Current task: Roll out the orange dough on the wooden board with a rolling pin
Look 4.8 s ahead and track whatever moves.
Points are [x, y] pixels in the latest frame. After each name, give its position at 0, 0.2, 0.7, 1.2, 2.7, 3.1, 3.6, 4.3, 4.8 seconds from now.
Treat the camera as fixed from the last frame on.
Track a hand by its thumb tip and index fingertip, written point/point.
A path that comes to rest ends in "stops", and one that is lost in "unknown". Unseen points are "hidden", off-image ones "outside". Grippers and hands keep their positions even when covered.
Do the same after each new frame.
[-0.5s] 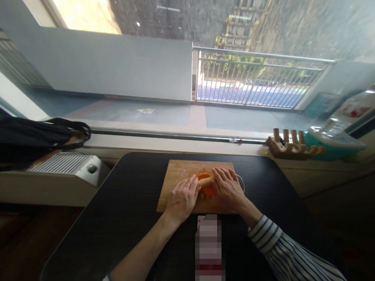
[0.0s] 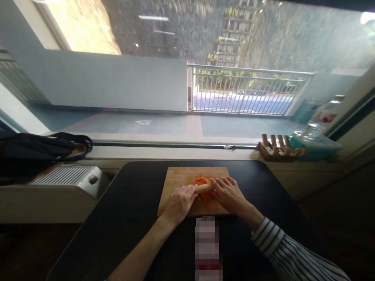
wooden rolling pin: [204, 188] [204, 186] [209, 168] [205, 167] [214, 158] [213, 156] [217, 156] [214, 157] [209, 160]
left hand: [196, 195]/[198, 187] [196, 190]/[200, 184] [199, 179]/[195, 176] [202, 179]/[199, 181] [203, 177]/[204, 176] [205, 180]/[204, 179] [205, 177]/[201, 175] [203, 174]/[203, 175] [205, 176]/[207, 178]
right hand: [212, 191]/[209, 180] [213, 190]/[212, 184] [214, 183]/[217, 182] [210, 182]/[213, 181] [209, 176]/[215, 171] [208, 173]/[213, 170] [209, 175]/[216, 173] [207, 178]/[209, 173] [205, 181]/[205, 176]

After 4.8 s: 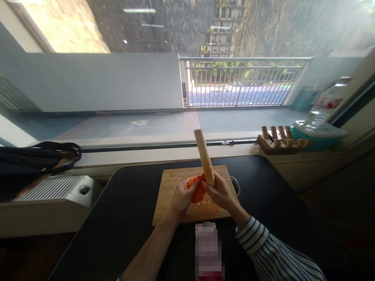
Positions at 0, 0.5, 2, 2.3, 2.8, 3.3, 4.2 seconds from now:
wooden rolling pin: [206, 160] [215, 157] [217, 158] [219, 157] [215, 156] stops
orange dough: [196, 189] [195, 186] [202, 188] [203, 187] [206, 189] [203, 187] [203, 189]
left hand: [202, 179]/[204, 179] [196, 175]/[196, 174] [202, 181]/[201, 177] [202, 180]/[199, 177] [207, 182]/[206, 180] [201, 177]/[204, 178] [202, 178]/[203, 179]
right hand: [202, 183]/[201, 177] [208, 181]/[208, 174] [210, 182]/[214, 175] [211, 179]/[214, 174] stops

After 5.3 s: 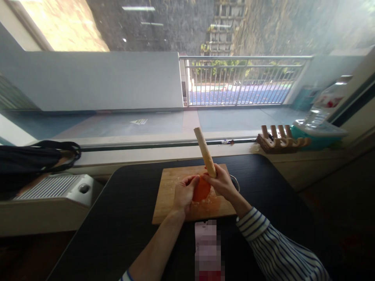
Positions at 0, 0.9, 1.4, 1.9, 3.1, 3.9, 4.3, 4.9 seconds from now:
wooden rolling pin: [206, 155] [201, 158] [199, 160] [205, 173] [204, 181] stops
left hand: [202, 177]/[200, 177] [195, 174]/[193, 174] [199, 176]/[202, 178] [192, 175]/[192, 176] [195, 177]/[197, 177] [199, 180]/[200, 181] [199, 181]/[201, 182] [197, 178]/[198, 180]
right hand: [202, 176]/[206, 170] [203, 180]/[204, 174] [204, 180]/[203, 175] [213, 182]/[210, 176] [200, 183]/[197, 173] [199, 185]/[195, 184] [200, 184]/[193, 181] [199, 183]/[195, 181]

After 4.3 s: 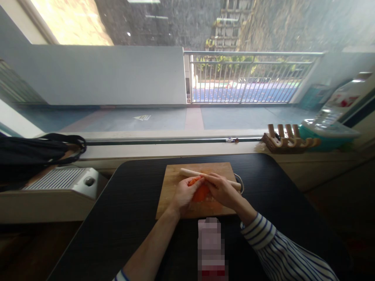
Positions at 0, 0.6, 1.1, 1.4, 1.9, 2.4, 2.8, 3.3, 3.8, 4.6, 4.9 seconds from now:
orange dough: [199, 189] [200, 189] [201, 189] [199, 186] [199, 185] [195, 181] [195, 185] [196, 182] [194, 183] [194, 186] [195, 187]
left hand: [204, 178]/[205, 180] [201, 176]/[202, 177] [202, 176]/[202, 186] [198, 173]/[199, 183] [194, 172]/[196, 176] [188, 170]/[191, 176] [192, 175]/[192, 172] [190, 175]/[189, 171] [189, 176]/[187, 173] [190, 184]/[189, 177] [199, 198]/[192, 179]
right hand: [204, 181]/[197, 178] [203, 180]/[199, 178] [204, 179]/[201, 177] [202, 180]/[197, 174] [200, 184]/[199, 170] [196, 191]/[196, 172] [201, 187]/[196, 176] [204, 182]/[203, 170] [200, 184]/[197, 172] [204, 186]/[202, 179] [218, 177]/[216, 169]

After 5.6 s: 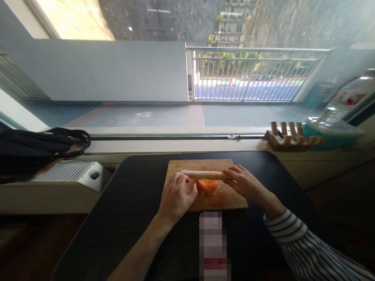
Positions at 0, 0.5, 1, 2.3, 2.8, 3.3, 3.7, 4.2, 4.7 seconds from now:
wooden rolling pin: [211, 175] [209, 182] [208, 176] [205, 172] [204, 169] [205, 171] [206, 176] [207, 185] [199, 171]
left hand: [193, 184]/[190, 182] [202, 183]/[196, 172] [200, 173]/[196, 163] [197, 168]/[193, 162] [196, 163]/[192, 157] [197, 167]/[194, 160] [198, 173]/[197, 166] [201, 188]/[196, 174] [196, 185]/[185, 168]
right hand: [224, 180]/[220, 174] [218, 180]/[216, 170] [216, 169]/[214, 163] [214, 166]/[213, 161] [215, 162]/[213, 156] [215, 166]/[213, 159] [216, 171]/[216, 163] [216, 185]/[215, 176] [213, 173]/[214, 168]

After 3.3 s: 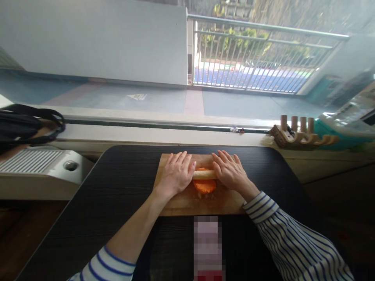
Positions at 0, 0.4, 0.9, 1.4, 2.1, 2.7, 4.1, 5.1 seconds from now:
wooden rolling pin: [204, 175] [205, 179] [204, 186] [198, 168] [191, 171] [198, 173] [194, 168] [195, 177]
left hand: [194, 164]/[190, 155] [195, 171]/[193, 162] [198, 190]/[193, 173] [192, 188]/[179, 166] [206, 198]/[195, 172] [180, 176]/[183, 162] [183, 156]/[180, 147] [183, 172]/[182, 161]
right hand: [215, 164]/[213, 154] [216, 170]/[215, 159] [215, 187]/[215, 175] [212, 173]/[213, 166] [204, 173]/[201, 172] unknown

